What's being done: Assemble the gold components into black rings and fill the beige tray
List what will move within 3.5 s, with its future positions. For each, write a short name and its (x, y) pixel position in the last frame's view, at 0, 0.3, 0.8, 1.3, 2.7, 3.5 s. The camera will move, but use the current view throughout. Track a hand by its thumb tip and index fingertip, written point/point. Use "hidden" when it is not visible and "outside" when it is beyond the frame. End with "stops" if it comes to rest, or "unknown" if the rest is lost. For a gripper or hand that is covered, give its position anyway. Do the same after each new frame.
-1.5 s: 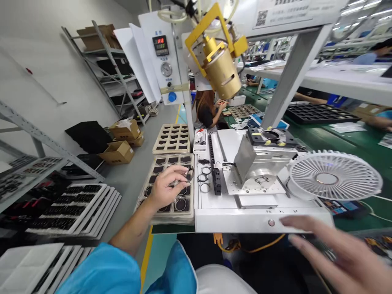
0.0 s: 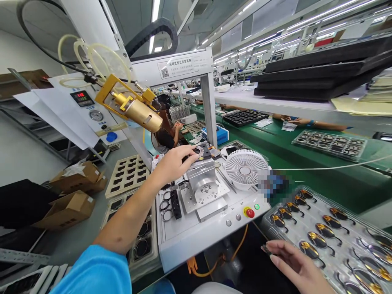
black ring: (268, 250) (257, 238) (245, 249) (234, 251) (230, 254) (235, 273)
small rectangular metal frame: hidden hidden hidden hidden (173, 143) (162, 145)
left hand: (200, 159)/(197, 161) (205, 179)/(199, 157) (172, 174)/(171, 163) (163, 192)/(162, 185) (172, 149)/(157, 143) (162, 151)/(148, 146)
right hand: (270, 253)/(265, 246) (259, 237)/(260, 219) (243, 245)/(248, 218) (234, 252)/(231, 225) (231, 253)/(233, 225) (235, 272)/(234, 239)

